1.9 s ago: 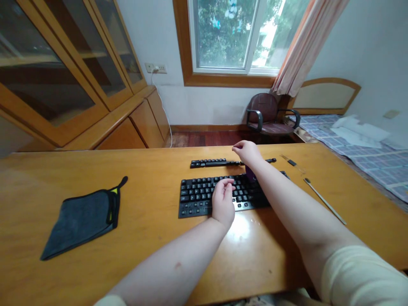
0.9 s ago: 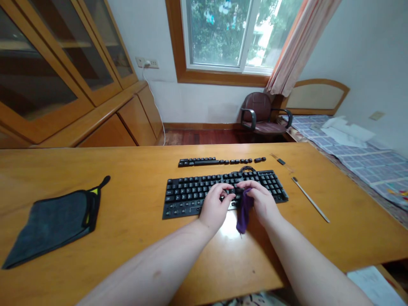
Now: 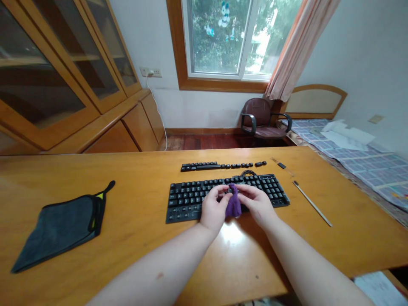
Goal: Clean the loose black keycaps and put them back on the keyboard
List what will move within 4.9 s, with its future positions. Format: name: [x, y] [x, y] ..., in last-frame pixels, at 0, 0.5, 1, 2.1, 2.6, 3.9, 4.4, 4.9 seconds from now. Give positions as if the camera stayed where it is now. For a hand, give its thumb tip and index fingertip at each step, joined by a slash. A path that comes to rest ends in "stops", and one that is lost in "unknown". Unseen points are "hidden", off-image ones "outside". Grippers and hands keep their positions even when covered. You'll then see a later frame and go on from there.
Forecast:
left hand: [229, 194]/[229, 188] [232, 195]/[231, 193] [231, 194]/[231, 192] [235, 197]/[235, 187] [232, 195]/[231, 190] [234, 198]/[232, 191] [230, 203]/[234, 193] [231, 204]/[235, 192]
right hand: [238, 195]/[235, 187] [235, 200]/[234, 192] [234, 199]/[233, 192] [238, 195]/[236, 193] [237, 195]/[235, 189] [238, 195]/[235, 192] [234, 200]/[234, 191] [235, 198]/[237, 195]

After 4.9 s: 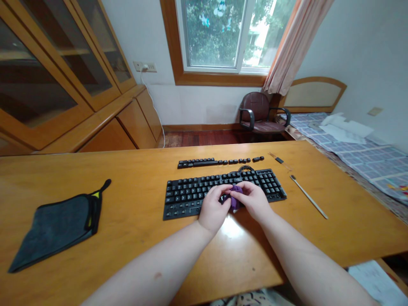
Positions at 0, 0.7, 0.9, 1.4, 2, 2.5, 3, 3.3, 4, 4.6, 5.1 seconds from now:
purple cleaning cloth: [235, 197] [247, 195] [242, 192] [242, 192] [244, 190] hidden hidden hidden hidden hidden [241, 193]
black keycap: [229, 194] [236, 191] [231, 189] [231, 191] [232, 189] [222, 198] [219, 199] [220, 199] [220, 199] hidden hidden
left hand: [227, 200]/[232, 187] [232, 194]/[228, 181] [230, 193]/[226, 179] [232, 192]/[229, 184] [223, 187]/[224, 184] [210, 183]/[214, 182] [210, 183]/[215, 182] [210, 183]/[215, 182] [198, 181]/[202, 176] [232, 196]/[236, 192] [212, 157]/[209, 157]
right hand: [231, 194]/[233, 191] [241, 186]/[239, 186] [236, 194]/[232, 184] [232, 195]/[232, 189] [235, 192]/[234, 187] [225, 201]/[222, 196] [223, 202]/[220, 198] [223, 200]/[220, 198] [225, 203]/[220, 202] [237, 187]/[232, 186] [234, 189]/[229, 188]

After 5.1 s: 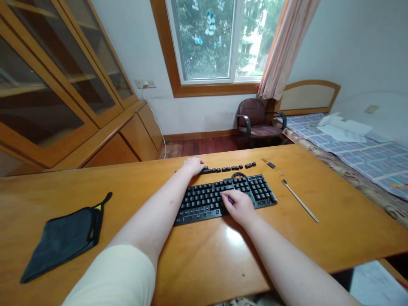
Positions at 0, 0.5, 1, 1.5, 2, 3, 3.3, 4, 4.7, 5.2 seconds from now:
purple cleaning cloth: [231, 200] [230, 199] [224, 196] [220, 205] [216, 209] [218, 212] [218, 210] [218, 209] [218, 212] [217, 213]
black keycap: hidden [210, 168] [214, 164] [207, 192] [209, 199] [212, 201] stops
left hand: [206, 166]/[204, 166] [211, 167]/[211, 167] [215, 165]/[213, 163] [207, 196]/[207, 190] [209, 202]/[209, 198] [213, 203]/[210, 199] [212, 201]/[210, 197] [213, 204]/[210, 196] [212, 203]/[211, 196] [213, 202]/[212, 199]
right hand: [224, 197]/[220, 195] [224, 196]/[220, 195] [226, 201]/[223, 189] [224, 193]/[223, 190] [213, 204]/[212, 196] [216, 201]/[213, 200] [215, 203]/[213, 198] [217, 201]/[215, 197] [216, 203]/[215, 200] [216, 204]/[215, 201]

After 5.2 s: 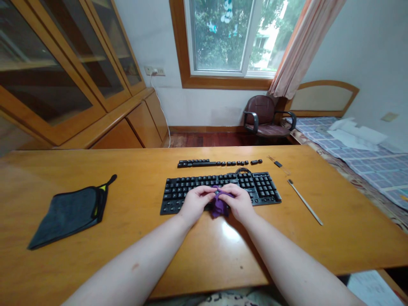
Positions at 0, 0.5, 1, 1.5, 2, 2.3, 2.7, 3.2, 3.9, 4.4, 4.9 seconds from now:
purple cleaning cloth: [219, 205] [221, 204] [221, 199] [220, 206] [221, 207] [221, 205] [223, 200] [238, 187] [237, 188] [236, 189] [231, 191]
black keycap: [216, 193] [216, 193] [214, 191] [213, 199] [215, 198] [217, 195] [215, 192] [211, 194] [208, 198] [209, 197] hidden
left hand: [216, 194]/[215, 191] [217, 194]/[215, 190] [216, 196]/[212, 190] [214, 201]/[219, 196] [216, 201]/[219, 197] [217, 199]/[218, 195] [215, 196]/[217, 189] [213, 197]/[211, 194] [211, 201]/[210, 198] [214, 208]/[212, 202] [211, 195]/[212, 195]
right hand: [219, 196]/[218, 193] [221, 194]/[219, 194] [223, 192]/[221, 191] [215, 199]/[216, 196] [217, 198]/[219, 197] [221, 191]/[218, 192] [228, 186]/[224, 185] [249, 175]/[244, 176] [247, 175]/[242, 176] [244, 176]/[240, 177] [235, 183]/[231, 182]

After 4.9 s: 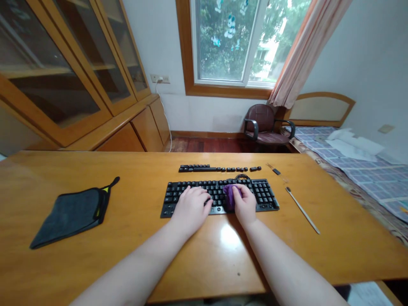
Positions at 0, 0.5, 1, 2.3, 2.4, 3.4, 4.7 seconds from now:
purple cleaning cloth: [230, 196] [224, 198] [224, 197] [217, 206] stops
black keycap: hidden hidden [209, 166] [210, 198] [212, 199] [215, 197] [214, 196]
left hand: [211, 200]/[211, 199] [208, 161]/[206, 161] [211, 163]/[210, 163] [215, 198]/[212, 198] [215, 198]/[212, 200] [218, 200]/[214, 196] [215, 198]/[215, 194]
right hand: [234, 188]/[230, 187] [229, 192]/[224, 191] [228, 191]/[224, 191] [216, 203]/[214, 194] [216, 204]/[215, 196] [221, 197]/[218, 196] [218, 201]/[217, 193]

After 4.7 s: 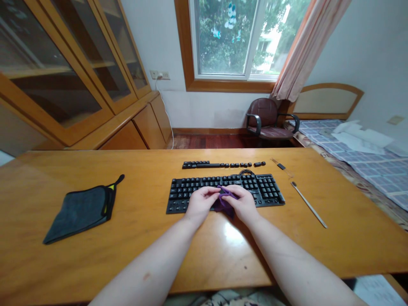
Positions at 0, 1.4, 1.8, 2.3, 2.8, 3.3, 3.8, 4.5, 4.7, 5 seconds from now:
black keycap: [219, 192] [220, 192] [220, 197] [220, 198] [222, 195] [220, 194] [219, 193] [208, 198] stops
left hand: [220, 194]/[220, 191] [220, 196]/[218, 189] [218, 200]/[222, 195] [218, 200]/[222, 196] [220, 198]/[222, 193] [221, 198]/[221, 191] [218, 196]/[221, 191] [207, 202]/[212, 195] stops
right hand: [223, 197]/[221, 190] [229, 190]/[225, 187] [222, 199]/[221, 189] [223, 198]/[221, 192] [225, 193]/[223, 189] [224, 194]/[223, 191] [225, 194]/[223, 191] [229, 187]/[228, 184] stops

